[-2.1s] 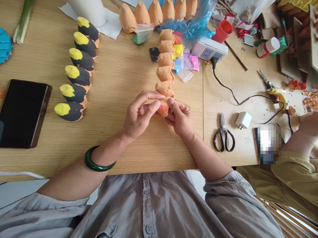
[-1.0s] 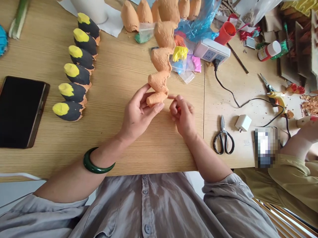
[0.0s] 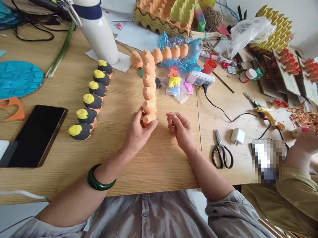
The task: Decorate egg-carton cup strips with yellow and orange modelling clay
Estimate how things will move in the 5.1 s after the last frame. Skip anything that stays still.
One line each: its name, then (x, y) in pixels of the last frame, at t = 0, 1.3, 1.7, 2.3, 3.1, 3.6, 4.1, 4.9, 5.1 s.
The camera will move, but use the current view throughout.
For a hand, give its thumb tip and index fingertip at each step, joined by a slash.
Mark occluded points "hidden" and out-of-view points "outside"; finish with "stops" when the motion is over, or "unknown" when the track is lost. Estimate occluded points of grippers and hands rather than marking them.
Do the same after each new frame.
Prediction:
orange egg-carton cup strip: (149, 83) (162, 97) (163, 97) (162, 99) (161, 99) (161, 98) (160, 97) (157, 95) (155, 92)
left hand: (158, 121)/(150, 110) (159, 123)/(163, 116) (161, 123)/(161, 117) (165, 124)/(164, 120) (164, 124)/(160, 124) (163, 126)/(160, 124) (163, 126)/(159, 125) (157, 122)/(154, 125) (156, 122)/(154, 124)
right hand: (169, 113)/(167, 118) (165, 120)/(164, 121) (164, 123)/(162, 126) (162, 124)/(160, 122) (159, 123)/(160, 129) (160, 124)/(161, 127) (160, 125)/(161, 127) (160, 126)/(157, 125) (160, 126)/(156, 125)

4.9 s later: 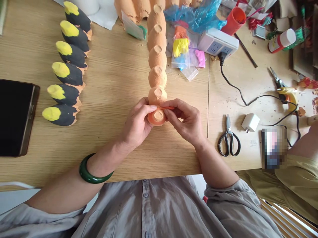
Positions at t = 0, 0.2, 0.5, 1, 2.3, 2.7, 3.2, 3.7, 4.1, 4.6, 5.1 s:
orange egg-carton cup strip: (157, 63) (155, 58) (154, 55) (148, 50) (133, 52) (127, 50) (123, 51) (130, 53) (125, 52) (133, 53) (130, 49)
small piece of orange modelling clay: (168, 108) (163, 107) hidden hidden hidden hidden (170, 104) (161, 111) (173, 99) (163, 108) (171, 100)
left hand: (158, 105)/(154, 108) (157, 104)/(155, 106) (162, 102)/(157, 103) (158, 106)/(154, 103) (149, 100)/(145, 99) (143, 96)/(143, 90) (144, 94)/(145, 90) (149, 96)/(148, 96) (146, 93)/(146, 91) (153, 100)/(148, 100) (151, 96)/(151, 93)
right hand: (162, 110)/(158, 108) (162, 110)/(157, 108) (161, 113)/(156, 111) (160, 114)/(152, 110) (161, 115)/(149, 107) (163, 113)/(151, 106) (164, 109)/(160, 100) (162, 113)/(157, 112) (176, 99)/(166, 95) (159, 112)/(157, 110) (173, 100)/(162, 98)

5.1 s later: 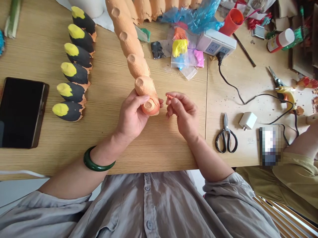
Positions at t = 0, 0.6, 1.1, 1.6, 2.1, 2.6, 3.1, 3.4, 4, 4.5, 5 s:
orange egg-carton cup strip: (132, 50) (138, 53) (129, 45) (135, 44) (135, 43) (146, 52) (183, 53) (215, 52) (201, 49) (197, 50) (178, 59)
small piece of orange modelling clay: (170, 97) (172, 98) (172, 92) (176, 95) (176, 96) (165, 103) hidden hidden hidden hidden hidden
left hand: (151, 94)/(151, 91) (155, 97)/(154, 93) (147, 91)/(146, 87) (153, 95)/(150, 91) (154, 96)/(150, 92) (162, 102)/(154, 96) (171, 123)/(173, 102) (165, 101)/(168, 97) (164, 109)/(166, 99) (164, 102)/(169, 106) (169, 121)/(166, 114)
right hand: (171, 98)/(161, 96) (173, 92)/(167, 97) (172, 88)/(168, 92) (184, 76)/(173, 98) (179, 84)/(178, 99) (173, 101)/(170, 98) (173, 92)/(176, 109) (180, 88)/(181, 101) (181, 90)/(182, 106) (179, 90)/(181, 107) (171, 95)/(174, 110)

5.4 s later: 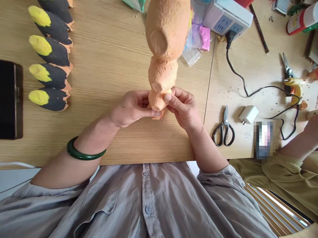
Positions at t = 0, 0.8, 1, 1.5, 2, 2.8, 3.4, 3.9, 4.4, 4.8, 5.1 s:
orange egg-carton cup strip: (166, 44) (172, 48) (167, 51) (174, 49) (196, 46) (206, 38) (206, 45) (212, 50) (210, 47) (209, 50) (209, 46)
left hand: (163, 117)/(160, 108) (168, 112)/(161, 109) (167, 118)/(161, 110) (171, 119)/(170, 98) (169, 117)/(167, 82) (167, 113)/(172, 81) (165, 114)/(171, 79) (164, 112)/(169, 79) (165, 109)/(173, 80) (164, 111)/(170, 80) (166, 118)/(172, 79)
right hand: (161, 90)/(168, 107) (157, 83)/(172, 101) (154, 84)/(169, 103) (164, 78)/(174, 101) (177, 69)/(176, 91) (184, 66)/(181, 91) (181, 70)/(181, 94) (178, 69)/(177, 95) (180, 69)/(180, 95) (173, 69)/(177, 96) (179, 68)/(180, 92)

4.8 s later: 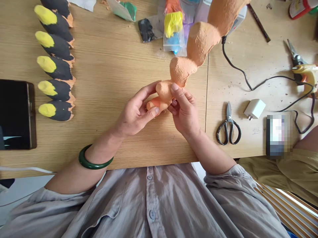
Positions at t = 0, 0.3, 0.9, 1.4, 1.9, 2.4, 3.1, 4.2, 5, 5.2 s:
orange egg-carton cup strip: (199, 48) (198, 44) (197, 46) (198, 44) (199, 47) (202, 44) (188, 46) (183, 55) (178, 48) (172, 42)
left hand: (161, 113)/(164, 82) (163, 119)/(166, 80) (161, 116)/(168, 81) (164, 124)/(167, 81) (163, 114)/(164, 81) (165, 120)/(162, 78) (164, 117)/(170, 83) (171, 122)/(174, 124) (174, 123)/(174, 120) (172, 114)/(172, 112)
right hand: (165, 71)/(173, 97) (171, 69)/(175, 93) (177, 65)/(178, 84) (175, 70)/(176, 88) (169, 75)/(176, 96) (189, 64)/(179, 82) (179, 71)/(174, 83) (183, 79)/(177, 90) (191, 68)/(170, 84) (182, 75)/(164, 79)

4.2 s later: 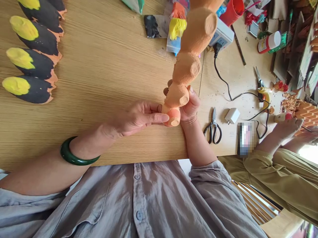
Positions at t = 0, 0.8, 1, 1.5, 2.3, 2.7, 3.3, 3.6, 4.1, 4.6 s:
orange egg-carton cup strip: (190, 56) (188, 50) (183, 42) (194, 44) (180, 46) (183, 48) (186, 49) (187, 50) (184, 49) (183, 50)
left hand: (175, 115)/(173, 119) (175, 117)/(174, 116) (173, 110)/(170, 109) (170, 101)/(161, 103) (168, 94)/(164, 104) (171, 106)/(167, 105) (171, 108)/(168, 108) (170, 104)/(166, 106) (171, 103)/(167, 104) (168, 99)/(165, 104)
right hand: (186, 78)/(176, 89) (194, 71)/(170, 82) (186, 75)/(167, 76) (165, 81)/(163, 84) (169, 77)/(164, 91) (174, 71)/(167, 88) (178, 70)/(170, 84) (174, 69)/(168, 85) (171, 73)/(169, 93) (170, 72)/(169, 93)

